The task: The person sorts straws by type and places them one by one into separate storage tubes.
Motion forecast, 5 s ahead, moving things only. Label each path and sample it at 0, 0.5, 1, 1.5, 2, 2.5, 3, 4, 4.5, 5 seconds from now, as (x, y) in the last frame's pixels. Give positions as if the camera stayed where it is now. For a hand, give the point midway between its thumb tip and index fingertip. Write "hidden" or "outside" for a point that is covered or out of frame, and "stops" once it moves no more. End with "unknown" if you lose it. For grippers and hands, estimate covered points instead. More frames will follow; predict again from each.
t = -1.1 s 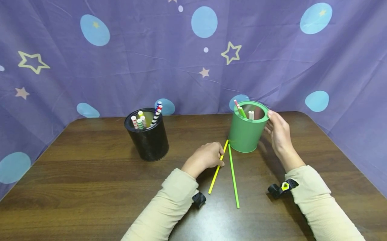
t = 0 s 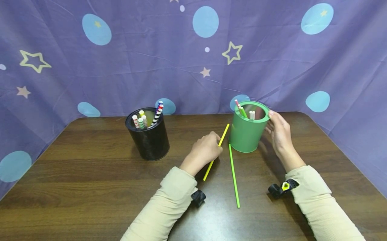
yellow straw: (216, 152) (218, 137) (222, 119) (222, 106) (221, 102) (229, 109) (242, 117) (249, 114) stops
left hand: (215, 144) (215, 129) (218, 115) (218, 106) (216, 102) (224, 107) (231, 115) (230, 134) (228, 150) (225, 158)

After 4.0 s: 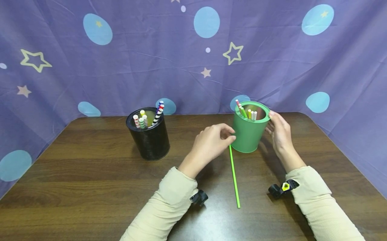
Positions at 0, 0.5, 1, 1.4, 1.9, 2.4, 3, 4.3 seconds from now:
green straw: (235, 176) (235, 176) (235, 176) (235, 176) (235, 176) (238, 175) (218, 166) (217, 118)
left hand: (230, 135) (228, 150) (226, 158) (223, 161) (223, 161) (228, 164) (218, 156) (213, 110)

